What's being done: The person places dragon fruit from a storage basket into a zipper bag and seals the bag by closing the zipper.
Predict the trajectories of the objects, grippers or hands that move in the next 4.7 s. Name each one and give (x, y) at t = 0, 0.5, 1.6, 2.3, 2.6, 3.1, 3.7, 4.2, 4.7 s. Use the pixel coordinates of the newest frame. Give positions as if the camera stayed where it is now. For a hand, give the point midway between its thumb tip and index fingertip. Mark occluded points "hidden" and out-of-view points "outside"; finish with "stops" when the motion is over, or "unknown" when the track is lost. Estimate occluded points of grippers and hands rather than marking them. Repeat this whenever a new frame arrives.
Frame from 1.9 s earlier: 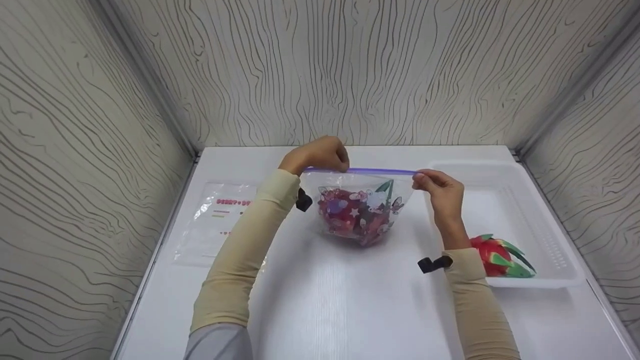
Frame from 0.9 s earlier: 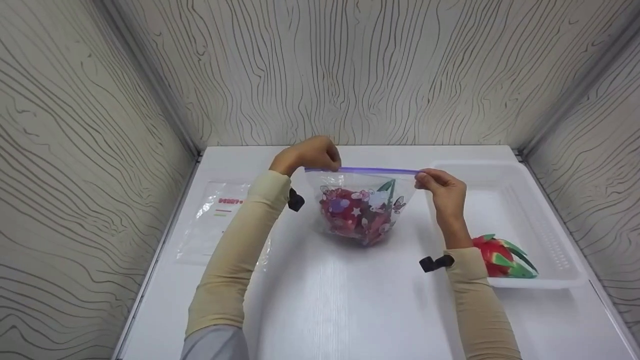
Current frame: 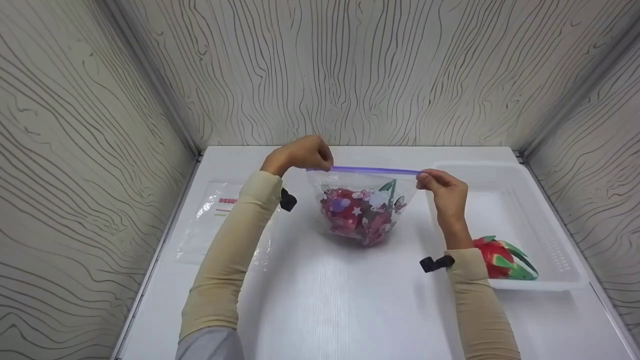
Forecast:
left hand: (337, 177) (332, 176) (324, 176) (326, 174) (326, 174) (325, 173) (324, 172) (342, 210) (346, 211)

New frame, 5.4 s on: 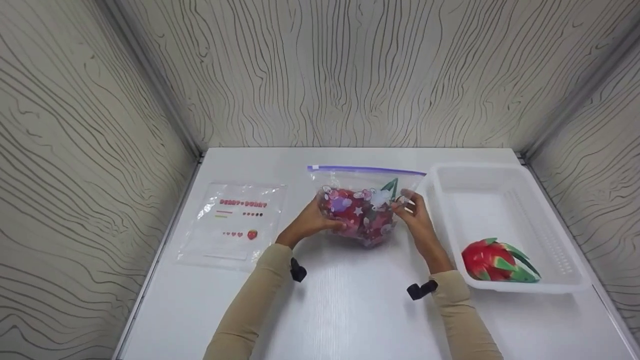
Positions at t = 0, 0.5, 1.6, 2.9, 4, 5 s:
floral purple-zipper bag of dragon fruit: (362, 206) (362, 208) (362, 207) (361, 202) (360, 191) (361, 181)
left hand: (347, 215) (345, 218) (347, 217) (345, 212) (342, 206) (341, 196)
right hand: (405, 207) (393, 223) (390, 224) (388, 227) (393, 213) (394, 199)

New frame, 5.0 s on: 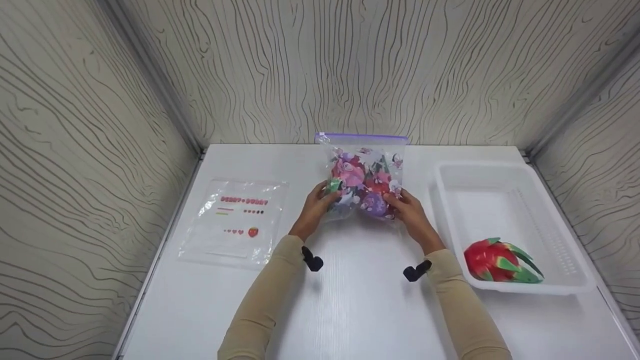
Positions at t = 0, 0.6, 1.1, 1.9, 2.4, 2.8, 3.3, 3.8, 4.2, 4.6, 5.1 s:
left hand: (343, 194) (344, 188) (345, 188) (344, 191) (343, 193) (342, 192) (342, 195) (335, 198) (324, 198) (305, 198) (283, 202)
right hand: (396, 197) (396, 190) (396, 190) (398, 193) (395, 195) (397, 195) (399, 196) (405, 198) (407, 197) (397, 198) (365, 204)

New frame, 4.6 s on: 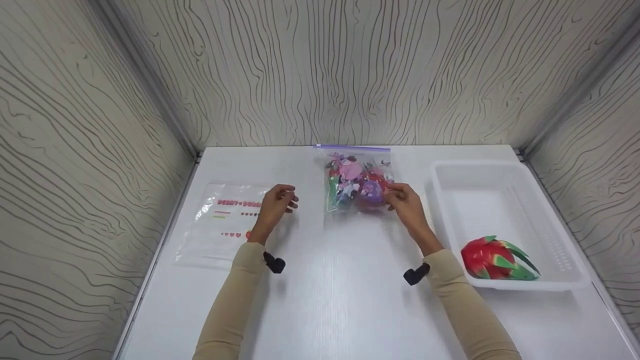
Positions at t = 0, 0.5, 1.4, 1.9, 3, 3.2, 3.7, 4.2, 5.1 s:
clear strawberry-print zipper bag: (230, 225) (230, 225) (230, 225) (230, 225) (240, 226) (245, 227) (249, 227) (257, 232) (261, 227)
left hand: (302, 199) (280, 204) (250, 207) (236, 211) (220, 228) (218, 227) (216, 226) (222, 227) (225, 222)
right hand: (394, 198) (362, 205) (322, 215) (306, 223) (294, 235) (294, 237) (295, 237) (303, 233) (310, 227)

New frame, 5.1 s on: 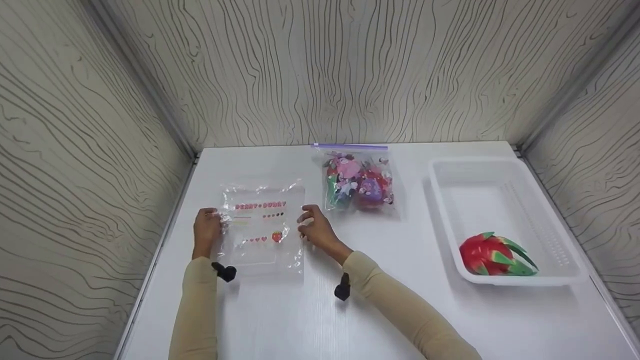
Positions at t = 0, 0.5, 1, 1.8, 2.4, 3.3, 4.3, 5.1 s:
clear strawberry-print zipper bag: (260, 227) (260, 227) (262, 224) (268, 222) (271, 220) (278, 223) (284, 213) (285, 210)
left hand: (224, 223) (225, 213) (228, 207) (232, 202) (236, 202) (246, 191) (254, 185) (295, 179)
right hand: (309, 227) (309, 225) (307, 217) (315, 218) (313, 209) (316, 207) (317, 204) (319, 203)

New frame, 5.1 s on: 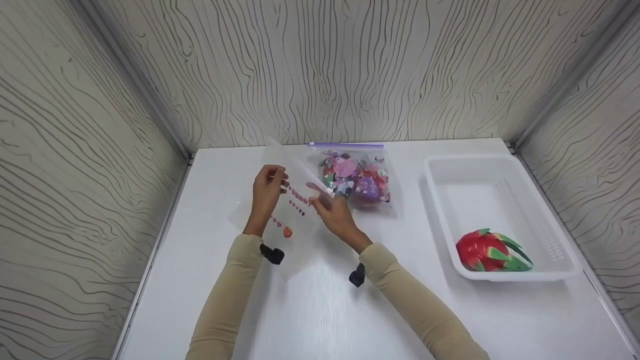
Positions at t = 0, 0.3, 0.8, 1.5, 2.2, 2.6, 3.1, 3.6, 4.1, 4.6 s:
clear strawberry-print zipper bag: (282, 210) (282, 210) (282, 210) (283, 209) (288, 205) (300, 204) (305, 204) (304, 209) (303, 214) (301, 216)
left hand: (291, 178) (298, 176) (302, 179) (299, 181) (303, 181) (302, 183) (315, 189) (323, 196) (322, 202) (319, 204)
right hand: (316, 202) (318, 213) (316, 212) (314, 206) (308, 224) (317, 220) (319, 201) (322, 198) (326, 202) (326, 209)

